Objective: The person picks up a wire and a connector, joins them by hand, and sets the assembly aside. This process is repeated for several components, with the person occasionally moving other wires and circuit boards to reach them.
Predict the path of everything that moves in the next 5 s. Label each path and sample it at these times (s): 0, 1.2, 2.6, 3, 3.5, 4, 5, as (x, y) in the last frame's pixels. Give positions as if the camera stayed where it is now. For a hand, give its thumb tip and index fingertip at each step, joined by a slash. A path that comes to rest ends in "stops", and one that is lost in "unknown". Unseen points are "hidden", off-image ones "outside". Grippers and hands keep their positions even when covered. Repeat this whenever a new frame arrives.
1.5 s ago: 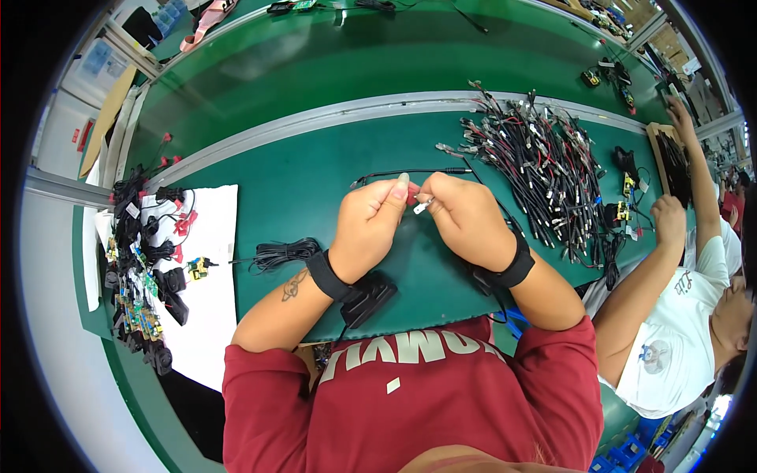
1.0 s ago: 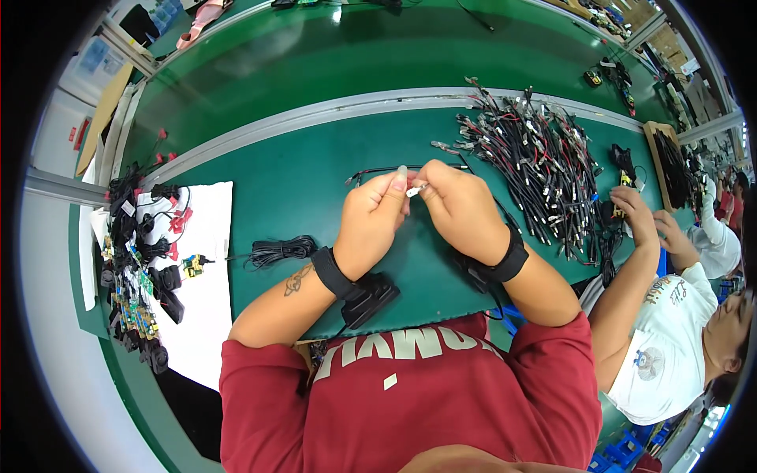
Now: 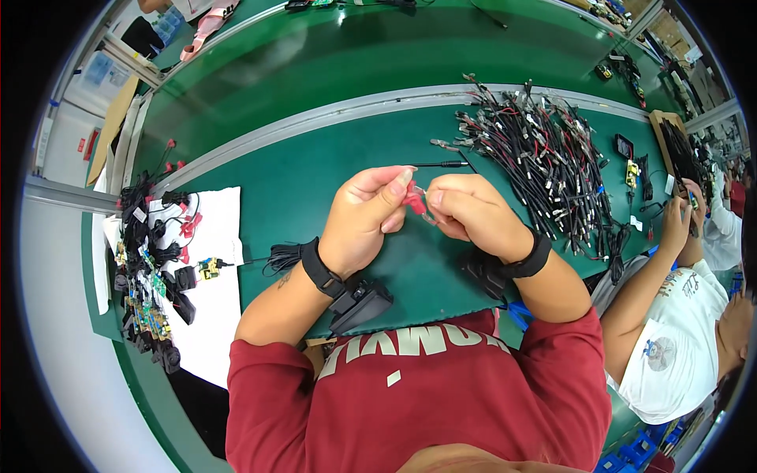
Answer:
adapter circuit board with black case and cord: (209, 268) (208, 267) (208, 268) (202, 277) (185, 202) (277, 56) (277, 56)
adapter circuit board with black case and cord: hidden hidden hidden hidden hidden (168, 201) (175, 264)
short black wire with metal terminals: (427, 213) (426, 221) (428, 234) (534, 178) (554, 95) (561, 30) (561, 30)
short black wire with metal terminals: (426, 166) (426, 166) (426, 166) (426, 166) (426, 166) (375, 162) (431, 184)
left hand: (397, 177)/(414, 172) (398, 182)/(408, 200) (411, 200)/(406, 214) (358, 244)/(340, 184) (154, 77)/(148, 52) (203, 220)/(192, 231) (310, 227)/(321, 215)
right hand: (434, 195)/(449, 221) (428, 198)/(434, 215) (426, 213)/(435, 236) (486, 177)/(488, 201) outside (405, 144)/(395, 131) (422, 186)/(411, 188)

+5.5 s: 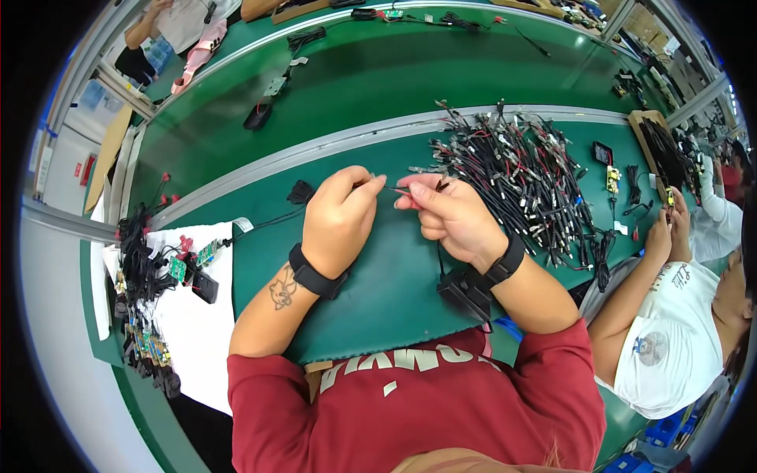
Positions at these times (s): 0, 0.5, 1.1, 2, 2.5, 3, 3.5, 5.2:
short black wire with metal terminals: (405, 190) (430, 198) (427, 199) (403, 214) (407, 218) (407, 213) (409, 224) (402, 209)
left hand: (368, 194)/(380, 176) (390, 217)/(397, 191) (389, 209)/(395, 213) (383, 202)/(400, 218) (378, 198)/(399, 212) (383, 204)/(398, 219) (394, 215)/(398, 228) (386, 208)/(395, 220)
right hand: (419, 183)/(401, 187) (408, 207)/(400, 191) (408, 207)/(410, 190) (409, 217)/(401, 231) (412, 224)/(414, 237) (409, 223)/(415, 233) (408, 227)/(414, 233) (404, 213)/(410, 216)

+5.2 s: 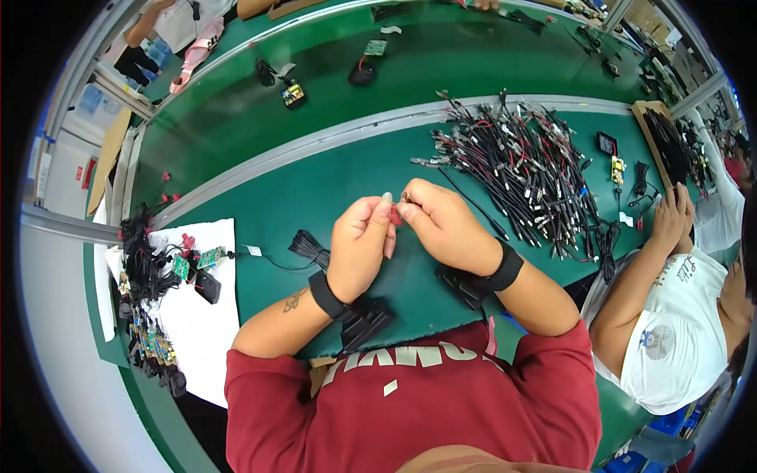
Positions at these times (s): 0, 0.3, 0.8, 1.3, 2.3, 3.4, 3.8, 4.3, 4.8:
adapter circuit board with black case and cord: (211, 257) (207, 261) (208, 262) (207, 261) (214, 259) (316, 207) (440, 80) (450, 62) (450, 62)
adapter circuit board with black case and cord: (181, 268) (181, 268) (181, 268) (181, 268) (181, 268) (184, 270) (185, 270) (250, 271) (219, 239)
short black wire with metal terminals: (405, 201) (412, 180) (419, 191) (410, 188) (408, 217) outside outside (470, 4) hidden
short black wire with metal terminals: hidden hidden hidden hidden hidden hidden hidden (459, 195) (439, 188)
left hand: (388, 201)/(398, 213) (383, 196)/(392, 172) (388, 207)/(391, 178) (386, 203)/(394, 183) (390, 198)/(401, 216) (200, 147)/(205, 139) (195, 253)/(179, 261) (235, 285)/(255, 265) (265, 308)/(281, 292)
right hand: (406, 206)/(412, 208) (416, 190)/(413, 184) (424, 198)/(417, 197) (414, 199)/(408, 196) (415, 219)/(423, 219) outside outside (427, 145)/(430, 133) (464, 196)/(460, 182)

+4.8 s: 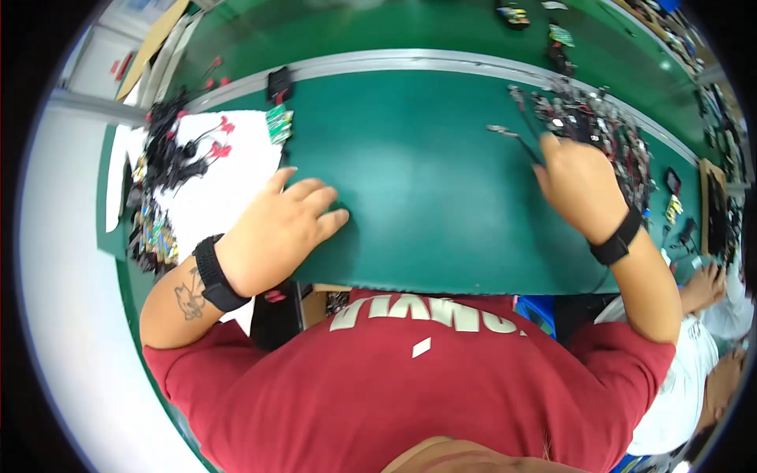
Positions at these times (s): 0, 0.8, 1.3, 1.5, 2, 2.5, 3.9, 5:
adapter circuit board with black case and cord: (279, 123) (299, 106) (309, 107) (316, 105) (317, 103) (341, 114) (334, 95) (339, 98)
short black wire with metal terminals: (529, 150) (535, 220) (521, 176) (517, 173) (532, 150) (486, 177) (491, 182) (486, 192)
left hand: (304, 218)/(329, 204) (354, 247)/(378, 239) (473, 174)/(479, 169) (477, 165)/(482, 158) (476, 157)/(479, 151) (466, 125)/(481, 151) (470, 165)/(459, 187) (473, 177)/(463, 201)
right hand: (549, 168)/(551, 153) (460, 217)/(449, 203) (506, 189)/(490, 161) (492, 180)/(498, 158) (522, 164)/(508, 151) (496, 174)/(493, 175) (505, 182)/(504, 181) (497, 180)/(494, 187)

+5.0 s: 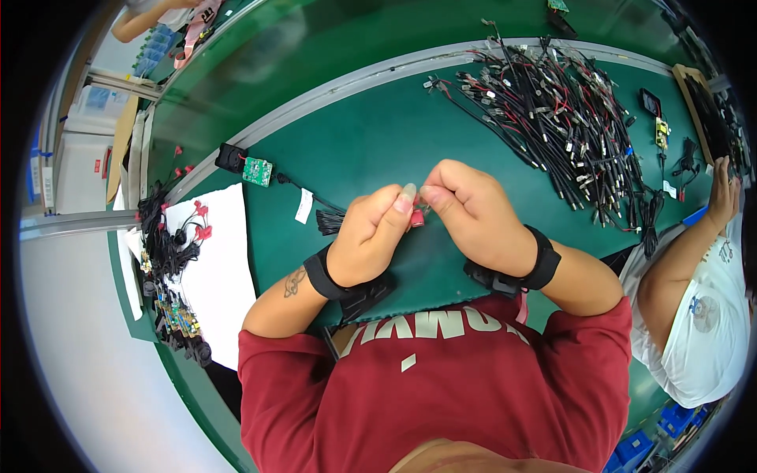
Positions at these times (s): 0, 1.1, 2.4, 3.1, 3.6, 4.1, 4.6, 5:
adapter circuit board with black case and cord: (258, 170) (274, 166) (270, 172) (271, 175) (272, 175) (270, 174) (272, 174) (290, 168)
short black wire with metal terminals: (423, 203) (434, 186) (408, 191) (413, 171) (410, 185) (411, 192) (409, 195) (432, 112)
left hand: (402, 194)/(407, 219) (409, 204)/(418, 164) (374, 162)/(396, 161) (382, 162)/(410, 163) (390, 173)/(402, 174) (393, 188)/(397, 186) (400, 190)/(410, 190) (375, 201)/(358, 143)
right hand: (430, 187)/(432, 195) (440, 179)/(438, 186) (426, 181)/(426, 182) (424, 173)/(435, 176) (420, 184)/(430, 184) (419, 197)/(427, 194) (416, 196)/(425, 197) (446, 121)/(458, 126)

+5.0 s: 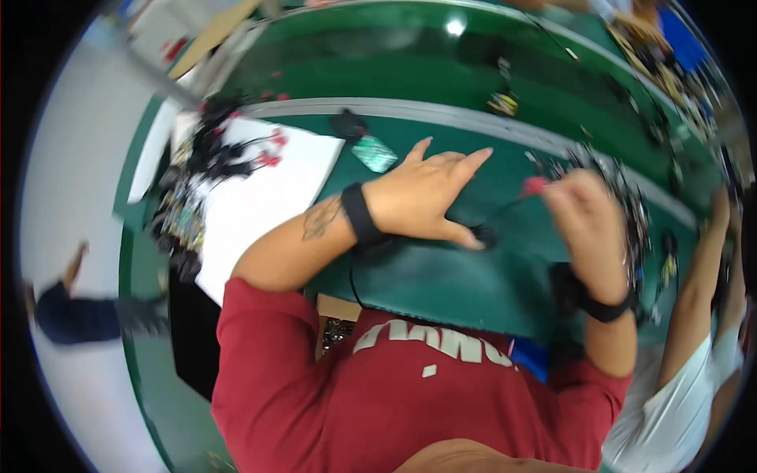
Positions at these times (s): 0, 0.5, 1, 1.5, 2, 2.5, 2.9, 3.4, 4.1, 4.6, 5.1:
adapter circuit board with black case and cord: (374, 154) (349, 41) (346, 24) (346, 24) (346, 24) hidden hidden hidden hidden hidden hidden
adapter circuit board with black case and cord: hidden hidden (181, 178) (265, 172) (315, 163) (324, 164) (326, 166) (335, 163) (346, 161) (339, 164) (342, 166)
short black wire with metal terminals: (556, 183) (541, 94) (520, 34) (520, 34) (520, 34) (520, 34) (520, 34) (520, 34) hidden hidden hidden
short black wires with metal terminals: hidden hidden hidden (533, 156) (540, 192) (531, 197) (537, 193) (554, 188) (523, 198) (518, 201) (524, 196)
left hand: (463, 219)/(473, 169) (301, 52)/(309, 39) (160, 103)/(162, 96) (456, 114)/(466, 105) (498, 173)/(507, 170) (494, 166)/(504, 168) (499, 177)/(506, 180) (502, 175)/(511, 187) (505, 175)/(516, 196) (504, 187)/(503, 198) (505, 187)/(499, 196)
right hand: (558, 193)/(560, 199) (516, 18)/outside (563, 110)/(543, 67) (539, 157)/(539, 151) (527, 186)/(525, 181) (515, 192)/(515, 191) (523, 188)/(519, 179) (546, 186)/(521, 172) (521, 210)/(522, 223) (517, 209)/(516, 223) (528, 204)/(520, 218)

